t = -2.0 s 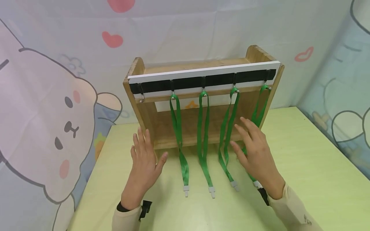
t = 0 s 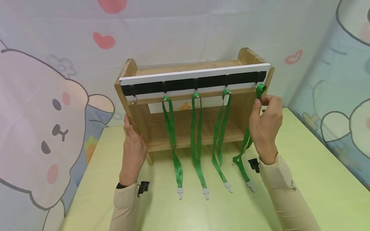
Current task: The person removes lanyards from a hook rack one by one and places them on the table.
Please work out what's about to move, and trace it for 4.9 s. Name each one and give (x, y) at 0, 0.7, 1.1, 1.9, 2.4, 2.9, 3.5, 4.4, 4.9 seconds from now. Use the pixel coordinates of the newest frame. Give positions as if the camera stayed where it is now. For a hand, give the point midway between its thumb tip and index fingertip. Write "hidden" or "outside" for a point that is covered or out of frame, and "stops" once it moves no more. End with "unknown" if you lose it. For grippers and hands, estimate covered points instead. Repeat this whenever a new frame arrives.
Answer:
green lanyard: (247, 137) (255, 138) (251, 140) (254, 156) (246, 168) (244, 172) (242, 174) stops
right hand: (254, 101) (258, 110) (252, 120) (247, 139) (239, 149) (234, 158) (233, 164) (233, 138) (232, 117)

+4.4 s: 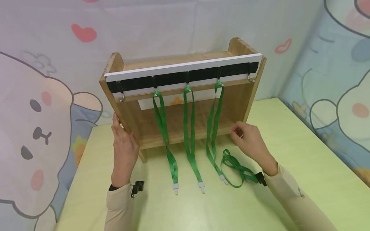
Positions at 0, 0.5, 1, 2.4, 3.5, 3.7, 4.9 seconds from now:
green lanyard: (212, 132) (212, 132) (212, 132) (221, 137) (217, 148) (217, 153) (212, 164)
right hand: (226, 132) (225, 111) (217, 101) (220, 105) (217, 127) (217, 133) (208, 150)

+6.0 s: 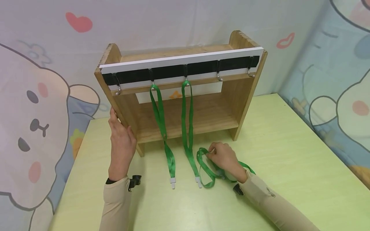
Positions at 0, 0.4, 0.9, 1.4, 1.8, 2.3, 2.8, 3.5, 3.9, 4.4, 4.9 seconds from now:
green lanyard: (207, 167) (202, 173) stops
green lanyard: (188, 132) (188, 132) (188, 132) (188, 132) (188, 132) (188, 132) (186, 134) (187, 138) (186, 143) (187, 150) (187, 157)
right hand: (206, 151) (208, 149) (204, 139) (196, 126) (194, 110) (184, 105) (183, 104) (187, 114) (186, 124) (184, 136) (184, 145)

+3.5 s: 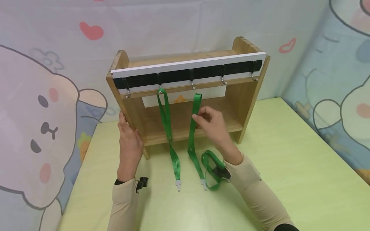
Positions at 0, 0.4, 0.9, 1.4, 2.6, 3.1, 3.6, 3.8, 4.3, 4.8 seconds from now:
green lanyard: (192, 140) (191, 145) (192, 152) (192, 159) (191, 166) (191, 166) (189, 170) stops
right hand: (192, 117) (191, 126) (189, 139) (190, 147) (190, 156) (191, 159) (194, 152) (191, 148) (178, 128) (169, 116)

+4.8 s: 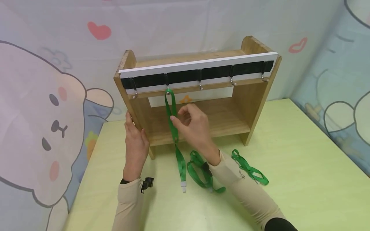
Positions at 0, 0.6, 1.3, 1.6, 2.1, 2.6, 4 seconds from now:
green lanyard: (176, 139) (176, 139) (176, 141) (178, 142) (176, 148) (177, 154) (175, 167)
right hand: (175, 117) (169, 108) (172, 108) (174, 111) (176, 124) (177, 132) (176, 158)

